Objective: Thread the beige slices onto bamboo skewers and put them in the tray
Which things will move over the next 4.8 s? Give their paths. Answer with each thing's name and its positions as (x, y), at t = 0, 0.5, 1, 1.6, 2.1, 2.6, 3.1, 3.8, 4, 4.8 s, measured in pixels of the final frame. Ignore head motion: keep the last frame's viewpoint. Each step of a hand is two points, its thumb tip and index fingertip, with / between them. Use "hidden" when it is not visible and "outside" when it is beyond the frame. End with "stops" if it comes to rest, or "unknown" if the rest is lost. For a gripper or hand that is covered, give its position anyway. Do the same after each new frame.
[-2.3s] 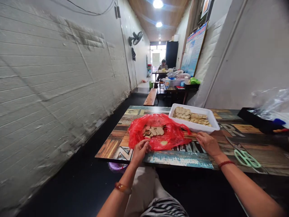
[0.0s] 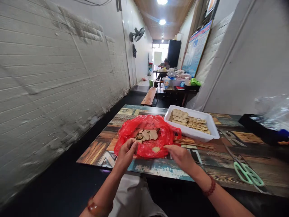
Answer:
bamboo skewer: (158, 146) (165, 140) (164, 136) (161, 133) (162, 137) (165, 147) (165, 147) (163, 146) (157, 141) (154, 139)
skewer of beige slices: hidden hidden hidden hidden hidden (183, 115) (182, 113) (179, 109) (167, 116) (149, 126)
left hand: (138, 141)/(137, 148) (147, 138)/(148, 140) (155, 131)/(157, 130) (153, 131)/(153, 133) (154, 132)/(154, 134) (153, 132)/(153, 134) (153, 132)/(153, 134) (152, 127)/(153, 129) (147, 120)/(151, 120) (144, 120)/(146, 119)
right hand: (172, 151)/(164, 148) (156, 135)/(155, 137) (160, 132)/(159, 136) (161, 131)/(159, 135) (163, 130)/(160, 129) (190, 115)/(189, 114) unknown

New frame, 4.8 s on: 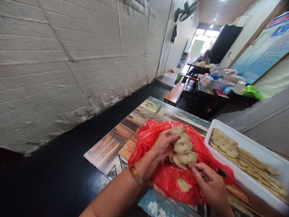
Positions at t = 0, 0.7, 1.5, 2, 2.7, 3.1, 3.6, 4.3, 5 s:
bamboo skewer: (193, 182) (194, 182) (193, 180) (197, 184) (201, 188) (201, 188) (205, 194) (191, 180) (210, 193)
skewer of beige slices: (183, 146) (182, 148) (185, 148) (193, 143) (244, 142) (234, 143) (248, 147) hidden hidden
left hand: (181, 136)/(181, 133) (180, 134)/(178, 134) (177, 130)/(179, 132) (174, 127)/(178, 129) (172, 126)/(177, 127) (172, 126)/(177, 128) (179, 130)/(181, 130) (174, 161)/(174, 157) (182, 190)/(182, 189)
right hand: (192, 169)/(189, 169) (190, 170)/(187, 173) (193, 170)/(189, 171) (202, 166)/(197, 166) (270, 157)/(264, 158) (249, 148)/(250, 146) (251, 187)/(237, 178) (194, 181)/(193, 181) (201, 171)/(198, 174)

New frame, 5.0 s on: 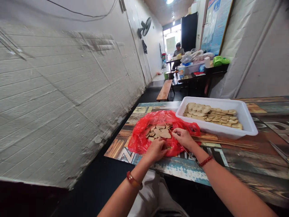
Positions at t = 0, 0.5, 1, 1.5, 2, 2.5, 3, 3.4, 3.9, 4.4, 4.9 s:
bamboo skewer: (182, 144) (182, 141) (182, 141) (177, 135) (181, 134) (180, 135) (182, 135) (182, 135) (185, 138) (177, 137) (173, 137)
large beige slice: hidden hidden (164, 136) (164, 122) (166, 125) (169, 129) (171, 131) (172, 131) (161, 127) (162, 123) (160, 122)
left hand: (166, 150)/(166, 150) (163, 133)/(164, 134) (162, 135)/(162, 135) (164, 123)/(163, 121) (164, 126)/(165, 127) (166, 128)/(165, 126) (168, 130)/(168, 128) (169, 130)/(170, 130) (161, 122)/(160, 124) (159, 122)/(161, 122) (160, 123)/(159, 123)
right hand: (173, 134)/(173, 137) (174, 132)/(172, 133) (174, 132)/(172, 131) (174, 130)/(173, 131) (176, 131)/(177, 130) (173, 133)/(174, 135) (174, 129)/(174, 132) (173, 127)/(175, 133) (177, 126)/(178, 131) (174, 132)/(171, 128) (170, 135)/(166, 131)

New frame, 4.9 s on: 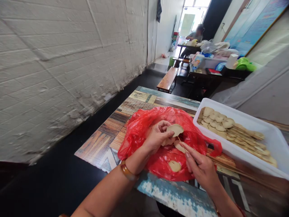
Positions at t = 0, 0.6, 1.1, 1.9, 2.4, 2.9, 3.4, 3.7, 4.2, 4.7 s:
large beige slice: (175, 130) (176, 131) (176, 132) stops
left hand: (176, 132)/(171, 128) (178, 133)/(173, 130) (180, 133)/(178, 134) (181, 137)/(177, 128) (177, 134)/(174, 127) (177, 134)/(174, 128) (179, 136)/(176, 130) (178, 135)/(176, 129) (178, 133)/(174, 127) (178, 135)/(176, 128)

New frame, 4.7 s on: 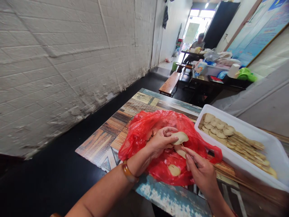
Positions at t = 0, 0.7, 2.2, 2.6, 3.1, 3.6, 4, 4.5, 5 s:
bamboo skewer: (191, 162) (190, 161) (191, 162) (192, 163) (186, 158) (187, 159) (189, 162) (200, 164) (199, 165)
large beige slice: (180, 137) (177, 133) (178, 135) (180, 134) (173, 129) (174, 131) (180, 136) (190, 135) (189, 135)
left hand: (180, 138)/(178, 132) (179, 134)/(180, 138) (179, 135)/(178, 141) (175, 130)/(179, 134) (174, 131)/(177, 131) (176, 130)/(178, 134) (180, 135)/(184, 140) (173, 127)/(175, 128) (182, 149)/(180, 148)
right hand: (187, 156)/(182, 149) (187, 156)/(180, 151) (187, 156)/(180, 152) (187, 154)/(181, 150) (183, 156)/(179, 153) (184, 156)/(179, 154) (185, 154)/(180, 153) (195, 151)/(190, 149) (195, 149)/(189, 149)

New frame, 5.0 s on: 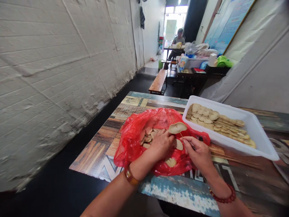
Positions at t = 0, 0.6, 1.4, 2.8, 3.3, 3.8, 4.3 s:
bamboo skewer: (190, 153) (191, 150) (180, 153) (181, 152) (179, 151) stops
large beige slice: (177, 128) (180, 127) (169, 137) stops
oval beige slice: (178, 145) (167, 134) (157, 124) (160, 126) stops
left hand: (174, 142)/(173, 142) (167, 134)/(169, 133) (158, 125)/(157, 122) (164, 127)/(162, 125) (161, 127)/(160, 125) (159, 126)/(160, 126) (159, 126)/(160, 128)
right hand: (184, 140)/(180, 141) (186, 141)/(182, 139) (177, 150)/(173, 149) (177, 147)/(173, 146) stops

